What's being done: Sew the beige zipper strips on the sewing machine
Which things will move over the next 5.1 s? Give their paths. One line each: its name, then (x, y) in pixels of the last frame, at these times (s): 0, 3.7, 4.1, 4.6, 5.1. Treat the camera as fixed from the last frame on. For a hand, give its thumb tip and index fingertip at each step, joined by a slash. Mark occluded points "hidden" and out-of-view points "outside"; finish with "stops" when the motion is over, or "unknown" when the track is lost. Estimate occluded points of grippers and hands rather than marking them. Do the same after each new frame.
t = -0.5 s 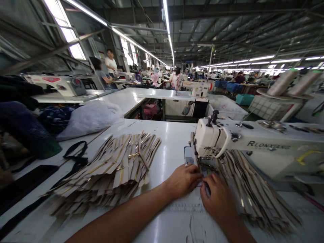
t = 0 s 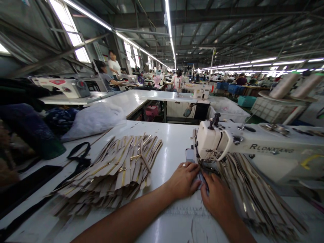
beige zipper strip: (198, 161) (201, 185) (203, 188) stops
left hand: (201, 183)/(202, 169) (199, 176)/(199, 172) (201, 178)/(201, 178) (199, 179)/(199, 179) (201, 180)/(200, 179)
right hand: (205, 182)/(203, 172) (204, 183)/(201, 183) (205, 179)/(200, 179) stops

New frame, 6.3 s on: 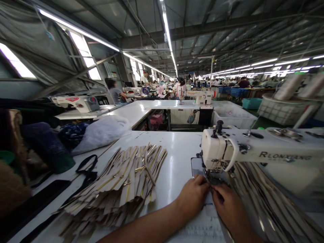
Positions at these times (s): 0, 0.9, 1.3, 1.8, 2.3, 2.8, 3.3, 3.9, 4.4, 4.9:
beige zipper strip: (217, 211) (221, 221) (221, 221) (222, 226) (221, 226) (223, 225) (220, 222) (211, 210) (209, 200) (207, 202)
left hand: (209, 190)/(212, 190) (211, 188)/(213, 188) (211, 187)/(211, 188) (210, 186)/(212, 185) (210, 187)/(212, 183) (211, 187)/(216, 187) (210, 187)/(211, 188) (209, 187)/(211, 188) (208, 187)/(210, 189) (203, 189)/(206, 186)
right hand: (216, 191)/(210, 188) (217, 192)/(210, 187) (216, 190)/(210, 186) (215, 188)/(210, 182) (215, 188)/(210, 184) (223, 208)/(216, 202) (222, 203)/(213, 202) (214, 188)/(209, 187) (213, 188)/(208, 185) (209, 191)/(204, 186)

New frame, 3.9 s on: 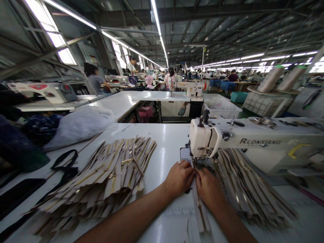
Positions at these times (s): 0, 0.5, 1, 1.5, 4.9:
beige zipper strip: (196, 192) (195, 185) (193, 187) (126, 151) hidden
left hand: (195, 173)/(196, 174) (194, 173)/(195, 175) (190, 175)/(192, 172) (125, 141)/(129, 142) unknown
right hand: (199, 174)/(195, 173) (199, 174)/(194, 171) (195, 177)/(191, 173) (193, 179)/(189, 174) (194, 176)/(192, 178)

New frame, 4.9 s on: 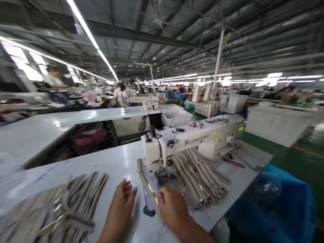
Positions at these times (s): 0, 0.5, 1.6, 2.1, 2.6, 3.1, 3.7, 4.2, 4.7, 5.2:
beige zipper strip: (151, 190) (154, 192) (154, 184) (157, 186) (159, 188) (160, 190) (160, 190) (158, 182) stops
right hand: (159, 194)/(158, 197) (162, 197)/(159, 197) (164, 192)/(159, 190) (165, 192)/(160, 189) (165, 191)/(160, 189) (166, 194)/(161, 193) (165, 193)/(161, 194) (169, 199)/(167, 202) (168, 200)/(168, 204) (166, 196)/(165, 199)

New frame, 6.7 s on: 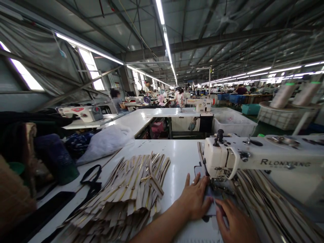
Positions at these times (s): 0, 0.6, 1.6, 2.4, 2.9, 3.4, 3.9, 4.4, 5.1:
beige zipper strip: (205, 169) (191, 186) (222, 223) (228, 237) (227, 235) (227, 234) (226, 236) (228, 240) (228, 236)
left hand: (212, 199)/(210, 177) (197, 216)/(196, 219) (222, 195)/(216, 198) (216, 200)/(220, 196) (215, 199)/(221, 197) (213, 197)/(218, 195) (213, 191)/(217, 193) (215, 195)/(218, 194) (215, 195)/(221, 195)
right hand: (219, 208)/(214, 203) (221, 207)/(216, 203) (230, 202)/(219, 196) (222, 202)/(216, 198) (223, 202)/(216, 196) (222, 203)/(215, 197) (221, 202)/(214, 194) (220, 201)/(214, 193) (229, 219)/(221, 212)

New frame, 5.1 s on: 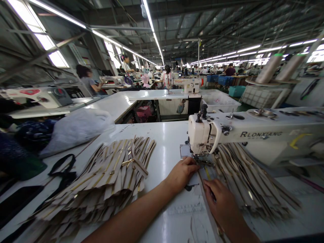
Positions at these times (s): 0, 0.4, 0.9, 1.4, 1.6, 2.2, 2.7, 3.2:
beige zipper strip: (207, 200) (206, 200) (202, 195) (198, 186) (198, 184) (198, 185) (195, 184) (168, 163)
left hand: (198, 170)/(203, 169) (197, 171)/(201, 170) (195, 170)/(198, 171) (195, 169)/(197, 172) (194, 170)/(197, 172) (195, 170)/(197, 172) (193, 171)/(195, 171) (165, 150)/(169, 152)
right hand: (208, 187)/(202, 182) (208, 187)/(201, 184) (202, 173)/(198, 175) (201, 171)/(196, 170) (200, 171)/(196, 168) (201, 172)/(196, 170) (198, 172)/(194, 170) (197, 175)/(192, 171)

